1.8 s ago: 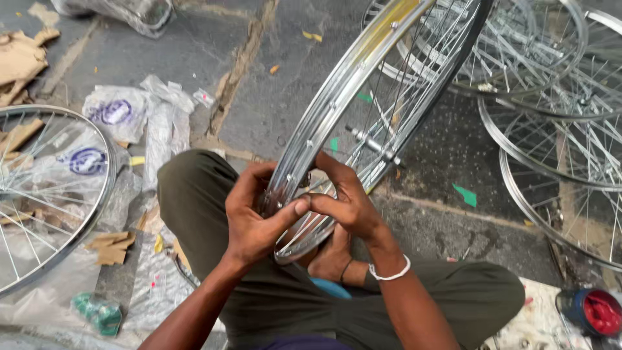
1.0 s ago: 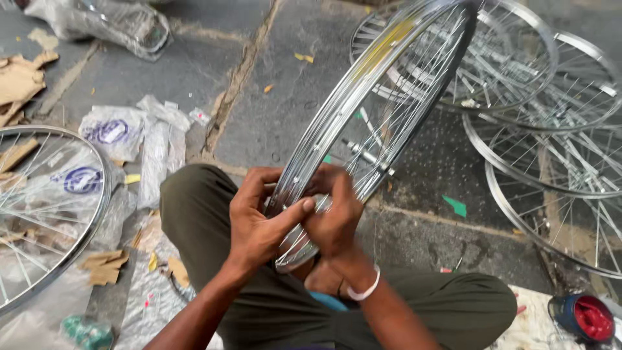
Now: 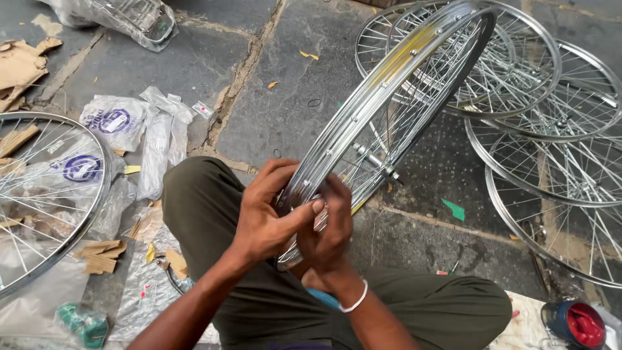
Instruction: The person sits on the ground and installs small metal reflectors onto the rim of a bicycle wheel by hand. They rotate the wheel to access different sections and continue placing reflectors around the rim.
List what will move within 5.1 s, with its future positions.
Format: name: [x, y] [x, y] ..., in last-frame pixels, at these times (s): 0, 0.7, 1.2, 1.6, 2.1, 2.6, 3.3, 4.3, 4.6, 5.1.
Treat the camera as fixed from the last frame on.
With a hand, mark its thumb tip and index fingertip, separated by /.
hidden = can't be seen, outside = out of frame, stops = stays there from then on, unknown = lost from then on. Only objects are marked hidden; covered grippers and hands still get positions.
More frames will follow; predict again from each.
left hand: [320, 208]/[311, 171] [312, 211]/[300, 186] [317, 197]/[305, 176] [325, 208]/[323, 178] [322, 205]/[312, 176] [329, 179]/[317, 153] [309, 203]/[290, 179] [323, 203]/[320, 165] [323, 203]/[321, 166] [320, 201]/[311, 162]
right hand: [317, 194]/[332, 177] [309, 208]/[300, 178] [314, 190]/[329, 179] [321, 192]/[335, 174] [318, 194]/[335, 174] [320, 183]/[327, 170] [318, 199]/[308, 168] [309, 186]/[325, 174] [308, 185]/[322, 173] [308, 200]/[337, 174]

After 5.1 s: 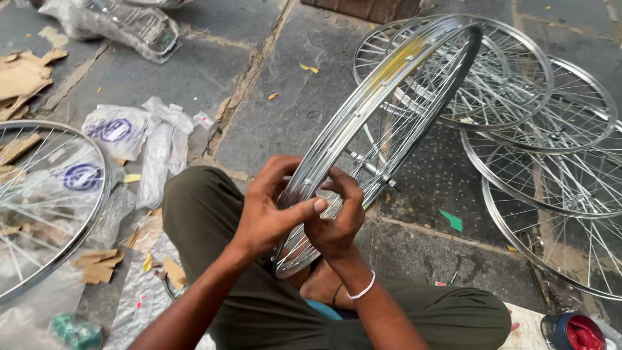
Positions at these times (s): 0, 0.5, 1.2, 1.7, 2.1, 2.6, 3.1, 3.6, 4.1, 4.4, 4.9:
silver spoked bicycle wheel with yellow patch: [373, 152] [370, 149] [356, 154] [362, 156] [368, 158] [373, 150] [373, 150] [371, 154] [377, 145] [376, 148] [379, 152]
small round metal spoke key: hidden hidden [336, 169] [308, 192] [314, 186] [321, 179] [323, 180] [324, 181] [327, 175] [330, 180] [330, 189]
left hand: [318, 201]/[309, 163] [311, 200]/[299, 175] [321, 166]/[302, 149] [306, 204]/[298, 183] [317, 203]/[312, 178] [312, 192]/[302, 169] [319, 198]/[318, 171] [321, 200]/[321, 176] [319, 194]/[308, 162] [321, 198]/[311, 163] [324, 199]/[312, 166]
right hand: [306, 200]/[334, 176] [308, 192]/[312, 165] [332, 178]/[345, 169] [310, 206]/[305, 181] [311, 190]/[322, 177] [314, 185]/[327, 177] [307, 188]/[317, 183] [319, 191]/[331, 177] [323, 177]/[334, 166] [323, 195]/[344, 174] [327, 192]/[339, 184]

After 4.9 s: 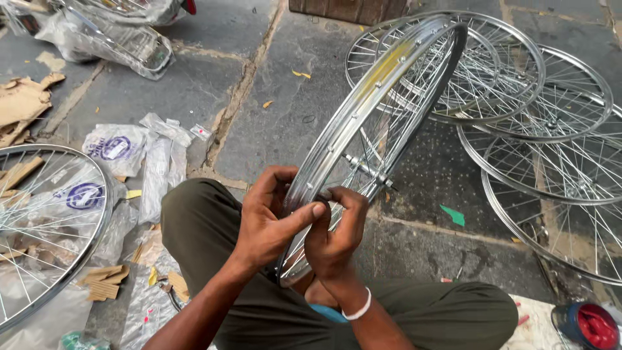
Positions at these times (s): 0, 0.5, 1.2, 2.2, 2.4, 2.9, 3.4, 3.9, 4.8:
silver spoked bicycle wheel with yellow patch: [369, 155] [370, 149] [360, 146] [364, 151] [367, 149] [361, 149] [362, 152] [362, 148] [366, 152]
small round metal spoke key: [324, 194] [330, 180] hidden hidden hidden [335, 186] [307, 204] [309, 194] hidden
left hand: [317, 205]/[304, 173] [316, 201]/[303, 172] [305, 219]/[286, 192] [310, 215]/[299, 188] [308, 212]/[287, 182] [313, 208]/[298, 178] [305, 223]/[292, 202] [308, 209]/[293, 197] [316, 221]/[311, 196]
right hand: [320, 197]/[333, 188] [333, 177]/[336, 168] [312, 227]/[292, 190] [299, 214]/[295, 188] [301, 202]/[315, 190] [330, 193]/[340, 179] [304, 213]/[305, 187] [300, 219]/[296, 196] [309, 209]/[324, 184]

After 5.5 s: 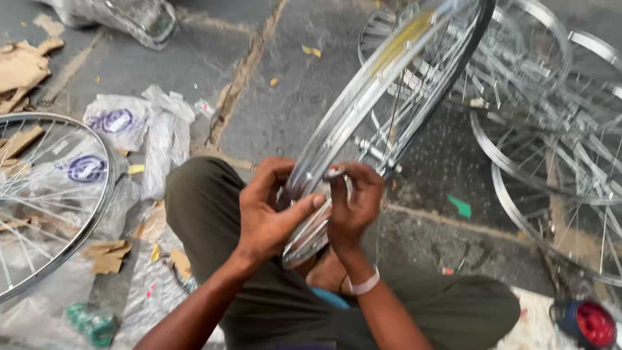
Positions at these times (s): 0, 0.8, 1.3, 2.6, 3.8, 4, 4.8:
silver spoked bicycle wheel with yellow patch: [382, 138] [369, 148] [383, 142] [379, 150] [375, 149] [378, 149] [379, 144]
small round metal spoke key: [334, 173] hidden hidden hidden [320, 177] [322, 178] [329, 176]
right hand: [341, 175]/[356, 165] [316, 202]/[308, 170] [308, 177]/[319, 157] [310, 179]/[329, 166] [329, 185]/[326, 177] [313, 181]/[328, 168] [318, 176]/[336, 171]

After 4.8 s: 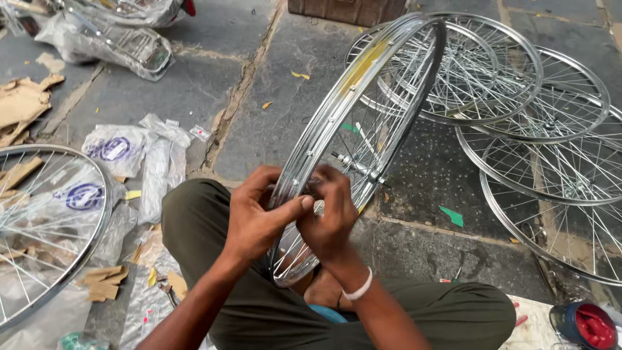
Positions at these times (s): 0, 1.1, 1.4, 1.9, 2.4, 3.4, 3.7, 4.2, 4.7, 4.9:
small round metal spoke key: [313, 185] [297, 195] hidden hidden hidden [309, 191] [299, 197] [317, 217] hidden hidden
left hand: [307, 200]/[298, 176] [297, 212]/[281, 189] [300, 212]/[284, 194] [305, 209]/[295, 181] [306, 208]/[294, 181] [300, 210]/[285, 189] [296, 218]/[286, 200] [305, 223]/[302, 192] [306, 207]/[294, 192] [304, 215]/[298, 193]
right hand: [303, 186]/[319, 180] [298, 209]/[287, 185] [296, 210]/[285, 184] [299, 204]/[309, 180] [299, 199]/[308, 176] [315, 206]/[313, 179] [303, 212]/[302, 188] [289, 216]/[310, 203] [302, 205]/[318, 187] [308, 208]/[322, 181]

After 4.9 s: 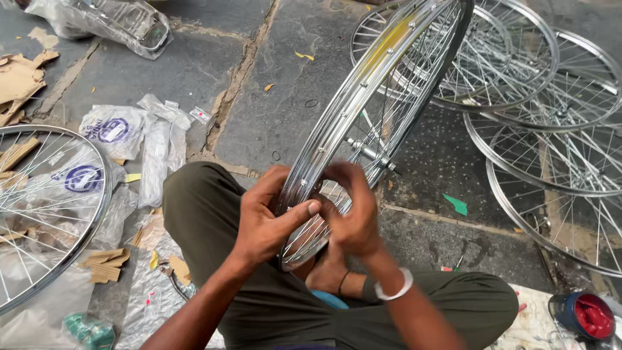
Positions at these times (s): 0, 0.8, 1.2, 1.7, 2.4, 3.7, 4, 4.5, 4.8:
small round metal spoke key: hidden hidden hidden hidden [318, 176] [299, 174] hidden hidden hidden
left hand: [313, 205]/[307, 182] [309, 202]/[301, 174] [327, 181]/[306, 143] [307, 203]/[287, 179] [308, 197]/[291, 168] [298, 188]/[281, 152] [302, 187]/[281, 158] [309, 194]/[290, 177] [322, 198]/[311, 163]
right hand: [316, 198]/[331, 170] [298, 188]/[317, 172] [327, 185]/[338, 169] [313, 203]/[303, 176] [298, 188]/[318, 164] [301, 179]/[316, 159] [291, 175]/[308, 163] [303, 185]/[315, 161] [309, 194]/[322, 175]

